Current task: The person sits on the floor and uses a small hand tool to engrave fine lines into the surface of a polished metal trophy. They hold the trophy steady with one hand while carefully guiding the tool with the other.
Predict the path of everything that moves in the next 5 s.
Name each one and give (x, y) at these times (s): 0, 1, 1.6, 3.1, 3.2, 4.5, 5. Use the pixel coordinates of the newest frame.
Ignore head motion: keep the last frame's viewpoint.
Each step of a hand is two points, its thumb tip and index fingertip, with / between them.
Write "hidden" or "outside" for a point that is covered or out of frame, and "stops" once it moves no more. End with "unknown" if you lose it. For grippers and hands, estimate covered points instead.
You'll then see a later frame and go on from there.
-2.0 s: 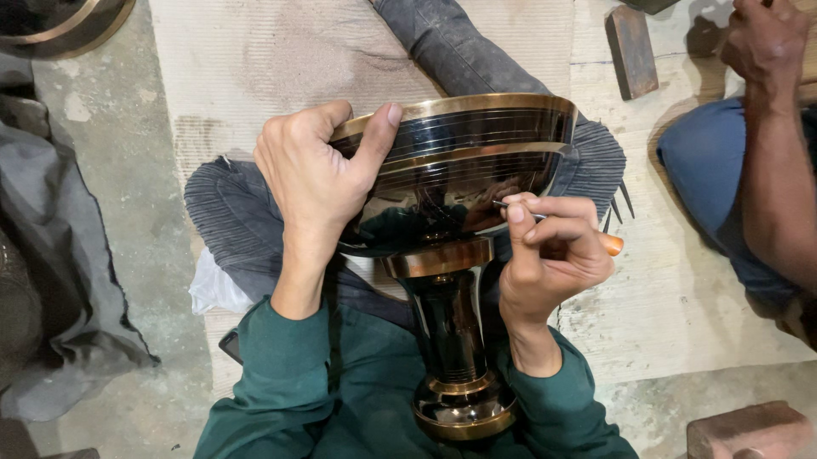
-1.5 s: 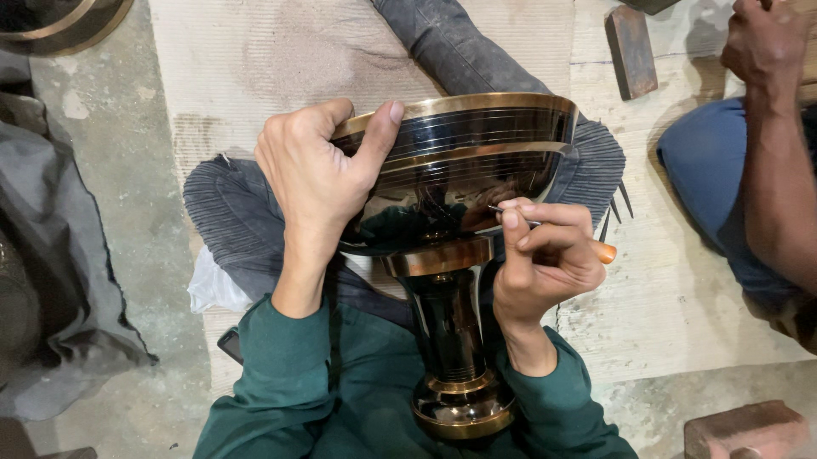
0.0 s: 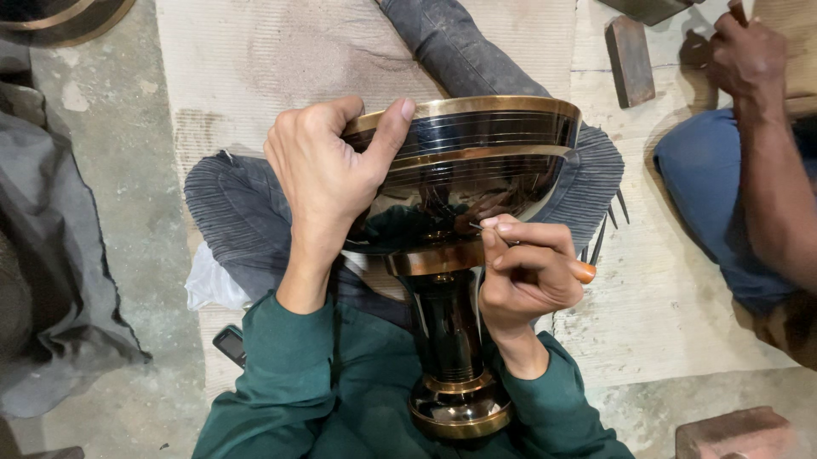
black and brass trophy: (444, 229) (433, 222) (436, 221) (437, 226) (436, 227) (409, 212) (408, 215)
orange-handled engraving tool: (540, 250) (553, 184) (552, 195) (526, 226) (523, 227) (558, 159) (561, 167)
left hand: (412, 99)/(350, 157) (402, 92)/(346, 152) (404, 92)/(347, 149) (407, 92)/(352, 155) (407, 91)/(350, 154) (432, 51)/(391, 77) (438, 54)/(376, 92)
right hand: (486, 225)/(497, 257) (492, 167)/(504, 177) (490, 170)/(500, 192) (473, 202)/(480, 228) (468, 203)/(475, 230) (493, 158)/(502, 166) (497, 168)/(505, 180)

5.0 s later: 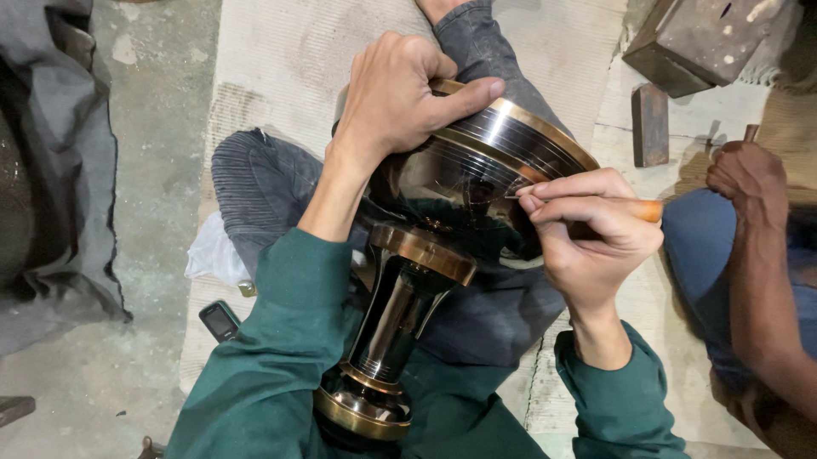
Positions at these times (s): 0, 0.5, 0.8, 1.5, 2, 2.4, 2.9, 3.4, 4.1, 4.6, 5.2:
right hand: (530, 195)/(537, 206) (530, 198)/(539, 216) (531, 196)/(539, 214) (549, 211)/(544, 226) (549, 217)/(546, 233) (545, 216)/(546, 236) (535, 195)/(548, 212) (538, 194)/(545, 218) (539, 202)/(548, 222) (539, 205)/(551, 227) (538, 208)/(547, 229)

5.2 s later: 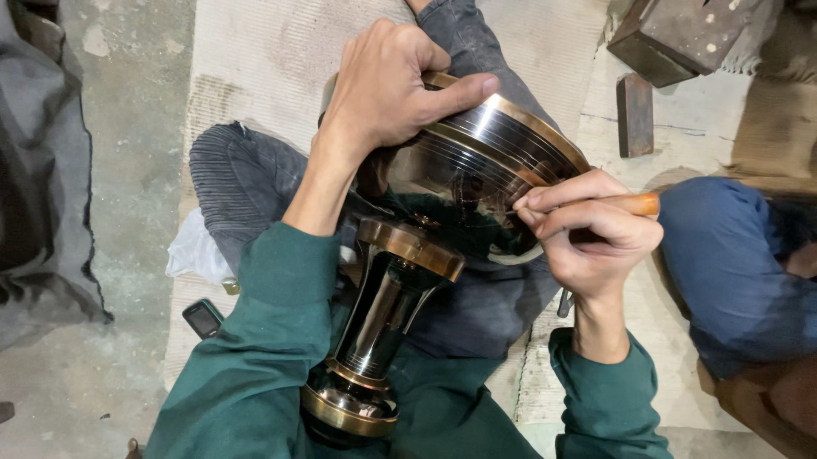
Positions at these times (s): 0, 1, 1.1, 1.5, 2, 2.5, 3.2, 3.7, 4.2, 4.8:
black and brass trophy: (421, 219) (425, 226) (425, 227) (432, 220) (435, 226) (436, 227) (433, 228) stops
orange-handled engraving tool: (588, 207) (587, 212) (586, 205) (585, 144) (570, 205) (573, 214) (568, 228) (563, 234) (553, 238) (545, 240)
left hand: (492, 81)/(417, 105) (483, 83)/(414, 105) (477, 74)/(419, 97) (457, 57)/(398, 102) (461, 80)/(397, 127) (465, 92)/(399, 136) (462, 94)/(399, 142) (465, 95)/(398, 146) unknown
right hand: (530, 201)/(539, 222) (538, 211)/(539, 233) (531, 201)/(540, 225) (533, 148)/(552, 167) (521, 182)/(530, 193) (524, 183)/(535, 199) (520, 196)/(527, 217) (515, 202)/(519, 225) (506, 203)/(509, 227) (494, 207)/(496, 230)

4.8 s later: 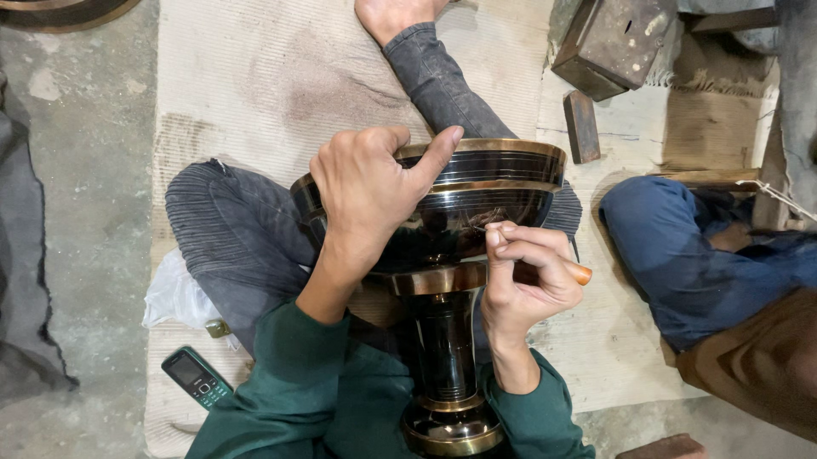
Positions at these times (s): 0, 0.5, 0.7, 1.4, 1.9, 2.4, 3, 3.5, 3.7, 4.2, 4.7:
black and brass trophy: (435, 252) (435, 262) (433, 265) (442, 269) (428, 247) (400, 244) (403, 243) (403, 242) (402, 242) (402, 246) (420, 239)
orange-handled engraving tool: (540, 252) (563, 251) (613, 276) (531, 318) (573, 242) (551, 214) (549, 211) (551, 225) (549, 230) (544, 245) (556, 188)
left hand: (458, 131)/(394, 179) (456, 133)/(393, 173) (440, 130)/(379, 168) (368, 157)/(333, 171) (358, 98)/(328, 137) (353, 78)/(335, 109) (354, 81)/(328, 124) (348, 81)/(323, 127) (347, 80)/(323, 126) (347, 83)/(331, 121) (318, 81)/(306, 138)
right hand: (489, 227)/(496, 247) (529, 239)/(545, 254) (589, 266)/(600, 268) (495, 313)/(495, 305) (529, 243)/(547, 217) (501, 214)/(513, 203) (499, 208)/(508, 224) (497, 215)/(510, 234) (494, 219)/(509, 239) (492, 231)/(505, 254) (512, 176)/(522, 186)

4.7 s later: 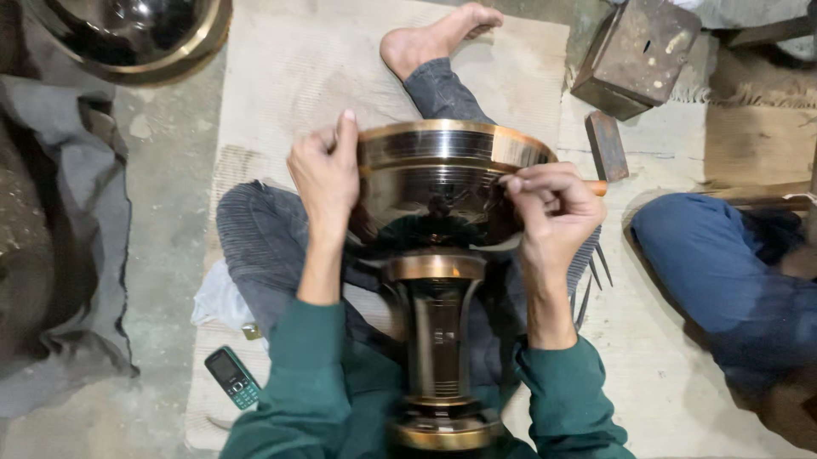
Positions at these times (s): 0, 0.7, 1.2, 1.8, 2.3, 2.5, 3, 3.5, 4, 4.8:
black and brass trophy: (437, 242) (443, 257) (445, 257) (445, 257) (445, 260) (445, 260) (455, 259) (439, 257) (422, 256) (414, 252)
orange-handled engraving tool: (555, 186) (541, 241) (539, 244) (535, 244) (536, 247) (551, 242) (547, 233) (542, 223) (537, 213) (519, 196)
left hand: (347, 110)/(340, 156) (360, 159)/(357, 198) (361, 161)/(360, 198) (362, 160)/(362, 198) (363, 159)/(364, 202) (365, 156)/(367, 191) (407, 124)/(395, 162) (502, 127)/(471, 147) (448, 107)/(429, 135) (456, 109)/(437, 143)
right hand: (514, 178)/(521, 186) (502, 225)/(512, 230) (498, 226)/(504, 235) (493, 230)/(499, 242) (494, 232)/(497, 246) (515, 245)/(526, 246) (474, 343)/(485, 370) (443, 353)/(434, 378) (485, 216)/(495, 201) (472, 193)/(476, 196)

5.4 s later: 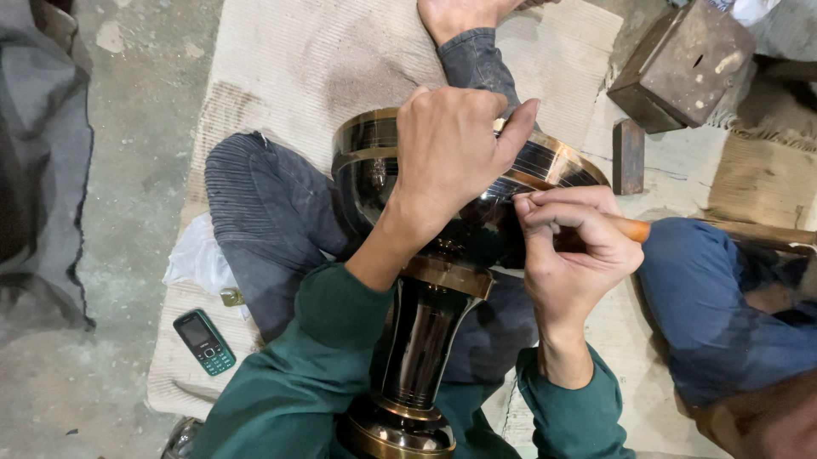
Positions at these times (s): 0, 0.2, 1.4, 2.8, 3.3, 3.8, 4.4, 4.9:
black and brass trophy: (448, 246) (449, 245) (454, 246) (463, 243) (471, 246) (486, 243) (500, 240) (501, 239)
orange-handled engraving tool: (583, 214) (584, 214) (584, 228) (582, 252) (589, 235) (611, 223) (602, 231) (598, 236)
left hand: (541, 101)/(489, 134) (539, 100)/(488, 133) (539, 99)/(483, 131) (531, 99)/(471, 135) (539, 130)/(474, 132) (529, 119)/(466, 145) (511, 128)/(446, 150) (506, 129)/(446, 151)
right hand: (524, 198)/(529, 218) (522, 201)/(528, 224) (526, 222)/(527, 238) (529, 248)/(534, 261) (537, 228)/(546, 250) (576, 213)/(586, 207) (567, 214)/(578, 217) (563, 214)/(571, 227)

